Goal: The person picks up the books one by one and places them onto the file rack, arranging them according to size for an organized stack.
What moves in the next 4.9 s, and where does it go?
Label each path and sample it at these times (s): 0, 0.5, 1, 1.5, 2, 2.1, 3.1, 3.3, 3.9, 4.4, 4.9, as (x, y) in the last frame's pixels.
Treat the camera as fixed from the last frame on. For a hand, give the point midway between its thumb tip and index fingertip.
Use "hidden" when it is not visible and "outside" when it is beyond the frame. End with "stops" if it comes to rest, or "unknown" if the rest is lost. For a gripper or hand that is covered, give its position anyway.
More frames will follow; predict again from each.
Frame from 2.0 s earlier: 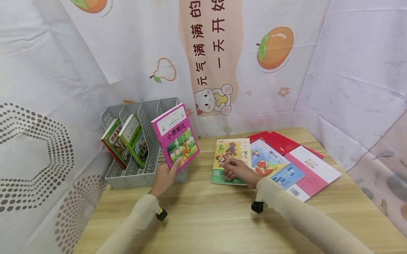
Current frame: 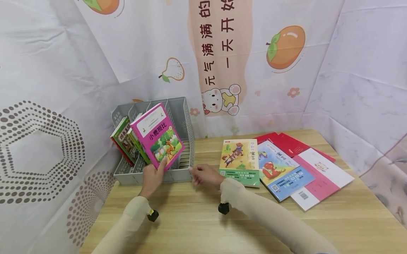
magenta picture book: (157, 138) (153, 136) (143, 136) (135, 135) (128, 136) (127, 137) (137, 135) (142, 136) (143, 138) (142, 138) hidden
left hand: (167, 166) (162, 165) (153, 163) (144, 164) (138, 164) (137, 165) (142, 159) (146, 159) (146, 153) (147, 156) unknown

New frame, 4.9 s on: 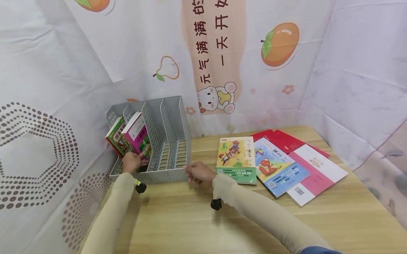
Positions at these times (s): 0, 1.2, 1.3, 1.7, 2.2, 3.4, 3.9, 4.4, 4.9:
yellow and green book: (236, 159) (236, 159) (236, 159) (236, 159) (236, 159) (236, 159) (237, 160) (235, 155) (234, 151)
right hand: (188, 173) (203, 162) (204, 162) (209, 162) (220, 161) (253, 165) (250, 163) (251, 158) (252, 153)

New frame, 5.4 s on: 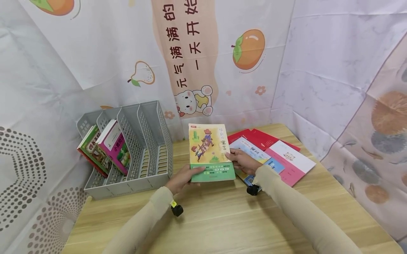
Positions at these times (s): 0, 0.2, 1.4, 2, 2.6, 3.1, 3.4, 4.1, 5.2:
yellow and green book: (211, 152) (209, 151) (176, 135) (163, 134) (151, 135) (138, 135) (131, 136) (118, 138) (112, 142)
left hand: (209, 167) (207, 166) (181, 158) (170, 159) (161, 161) (151, 164) (144, 165) (134, 166) (126, 171)
right hand: (227, 153) (226, 156) (210, 166) (205, 168) (199, 170) (192, 173) (188, 175) (182, 179) (169, 178)

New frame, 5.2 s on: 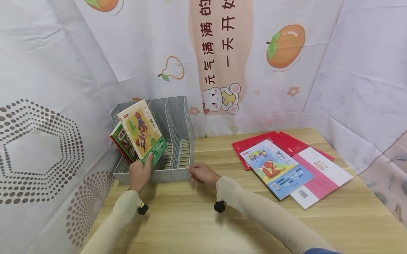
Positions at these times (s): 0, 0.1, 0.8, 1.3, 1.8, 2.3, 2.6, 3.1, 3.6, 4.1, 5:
yellow and green book: (142, 133) (146, 133) (156, 132) (156, 135) (158, 134) (157, 133) (158, 132) (166, 138) stops
left hand: (152, 162) (152, 161) (159, 154) (160, 150) (161, 148) (159, 148) (163, 150) (185, 148) (203, 152) (216, 157) (234, 167)
right hand: (192, 173) (192, 173) (192, 173) (192, 174) (191, 174) (192, 173) (196, 168) (206, 158) (218, 157) (230, 156) (260, 158)

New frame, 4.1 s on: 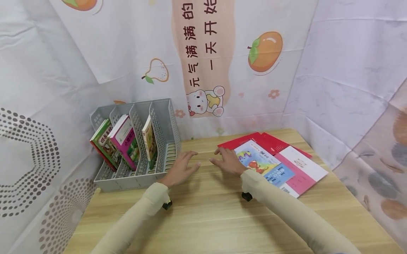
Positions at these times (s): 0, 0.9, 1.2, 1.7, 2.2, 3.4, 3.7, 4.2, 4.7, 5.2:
blue book with red fox: (260, 166) (260, 166) (260, 166) (258, 168) (256, 171) (238, 159) (236, 158) (232, 159) (228, 159) (218, 152)
left hand: (202, 159) (220, 168) (224, 171) (224, 176) (226, 177) (220, 175) (222, 177) (228, 176) (226, 175) (219, 173)
right hand: (216, 157) (245, 158) (253, 158) (274, 163) (275, 169) (255, 158) (252, 157) (249, 158) (246, 161) (242, 166)

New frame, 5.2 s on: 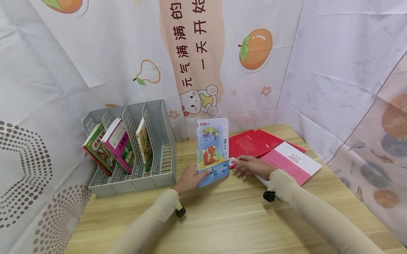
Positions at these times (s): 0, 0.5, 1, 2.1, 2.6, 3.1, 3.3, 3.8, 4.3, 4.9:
blue book with red fox: (213, 151) (204, 145) (195, 141) (174, 138) (166, 138) (158, 138) (156, 137) (154, 136) (148, 137) (142, 139)
left hand: (215, 171) (205, 168) (197, 166) (181, 162) (175, 163) (168, 160) (167, 161) (165, 160) (160, 163) (153, 166)
right hand: (238, 164) (232, 164) (225, 166) (213, 171) (206, 173) (199, 176) (196, 178) (193, 176) (185, 178) (174, 177)

